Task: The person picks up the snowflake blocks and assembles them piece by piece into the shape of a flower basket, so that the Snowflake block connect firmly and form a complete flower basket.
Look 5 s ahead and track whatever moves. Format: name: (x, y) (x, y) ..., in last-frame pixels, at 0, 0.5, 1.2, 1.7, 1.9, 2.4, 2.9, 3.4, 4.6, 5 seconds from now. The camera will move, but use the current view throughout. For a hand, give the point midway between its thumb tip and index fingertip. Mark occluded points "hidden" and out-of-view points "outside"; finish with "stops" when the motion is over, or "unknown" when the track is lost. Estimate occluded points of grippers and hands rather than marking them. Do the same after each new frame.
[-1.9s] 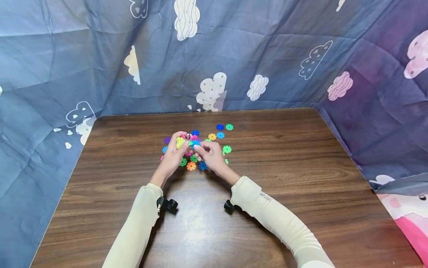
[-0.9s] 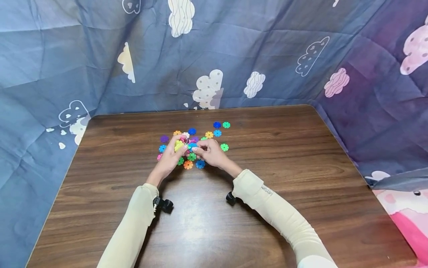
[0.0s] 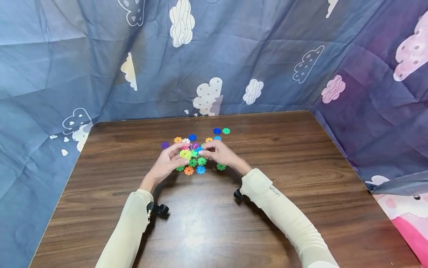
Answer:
light blue snowflake block: (217, 138) (217, 139) (216, 140) (200, 142) (198, 144) (197, 146) (195, 146) (193, 146) (193, 152) hidden
left hand: (196, 153) (193, 152) (193, 150) (192, 145) (193, 145) (193, 144) (193, 142) (191, 144) (193, 147) (196, 152)
right hand: (211, 155) (221, 136) (222, 141) (208, 147) (206, 149) (205, 155) (201, 153) (199, 154) (204, 160) (206, 157)

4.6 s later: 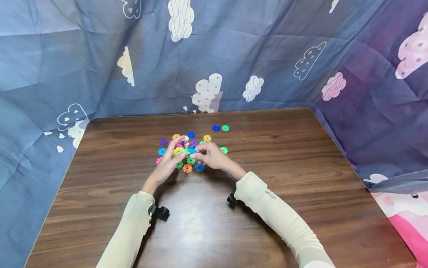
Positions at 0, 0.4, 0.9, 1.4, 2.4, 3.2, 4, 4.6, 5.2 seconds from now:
dark blue snowflake block: (216, 128) (216, 128) (216, 128) (215, 129) (199, 146) (197, 148) stops
left hand: (192, 145) (196, 150) (195, 150) (199, 152) (199, 148) (201, 146) (199, 145) (199, 147) (192, 142)
right hand: (203, 159) (206, 155) (220, 129) (220, 128) (207, 149) (208, 157) (201, 157) (203, 158) (207, 154)

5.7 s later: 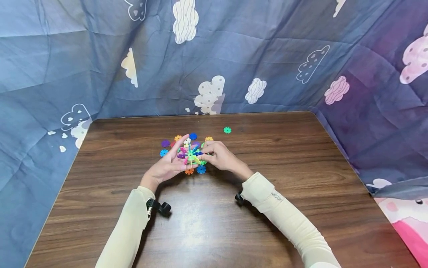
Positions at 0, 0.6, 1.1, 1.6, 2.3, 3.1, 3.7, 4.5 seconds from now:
dark blue snowflake block: hidden hidden (195, 151) (196, 151) (198, 156) (200, 158) (200, 157) (200, 161)
green snowflake block: (222, 165) (222, 165) (222, 165) (221, 165) (210, 157) (207, 158) (205, 159) (204, 160)
left hand: (195, 149) (200, 154) (197, 154) (198, 153) (201, 157) (204, 158) stops
right hand: (208, 159) (206, 159) (219, 153) (228, 169) (218, 157) (216, 156) (215, 158) (212, 159)

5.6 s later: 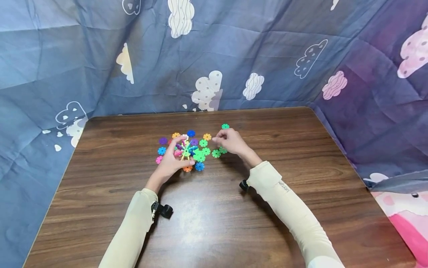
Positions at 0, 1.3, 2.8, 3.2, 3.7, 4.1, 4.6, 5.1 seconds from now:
green snowflake block: (197, 153) (199, 157) (201, 161) (199, 160) (191, 156) (190, 158) (190, 160) (191, 162)
green snowflake block: (216, 153) (207, 146) (203, 155) (202, 155) (198, 154) (198, 156) (199, 157) (200, 159)
green snowflake block: (223, 150) (223, 150) (223, 150) (223, 150) (223, 150) (223, 150) (222, 145) (209, 151)
right hand: (220, 144) (217, 145) (210, 152) (209, 152) (206, 148) (226, 142) (226, 147) (216, 149)

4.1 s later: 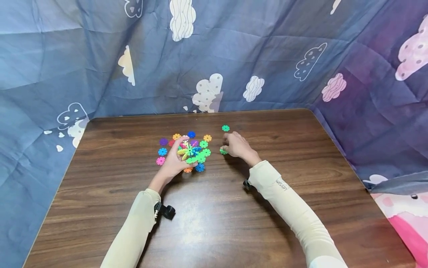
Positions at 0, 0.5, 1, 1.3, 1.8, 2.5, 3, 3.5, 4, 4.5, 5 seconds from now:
green snowflake block: (223, 150) (222, 148) (211, 154) (209, 154) (208, 156) (205, 156) (199, 151) (196, 150) (198, 152) hidden hidden
right hand: (227, 144) (227, 149) (217, 151) (217, 152) (215, 152) (213, 154) (207, 147) (212, 147) (214, 153) (214, 154) (214, 147)

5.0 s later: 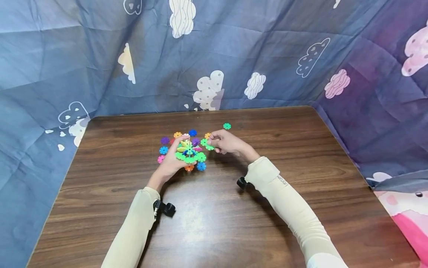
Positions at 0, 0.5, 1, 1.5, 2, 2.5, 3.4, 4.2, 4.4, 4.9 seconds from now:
green snowflake block: (209, 147) (206, 150) (204, 152) (201, 152) (196, 150) (195, 149) (195, 150) (198, 156) (199, 156) (200, 159)
green snowflake block: (202, 158) (202, 158) (202, 158) (202, 158) (202, 158) (202, 158) (200, 157) (206, 148) (205, 150) (208, 152)
left hand: (199, 149) (201, 149) (202, 151) (198, 148) (194, 141) (192, 144) (194, 145) (199, 148) stops
right hand: (215, 145) (213, 148) (212, 148) (209, 149) (203, 147) (209, 148) (208, 159) (211, 145) (212, 148) (213, 150)

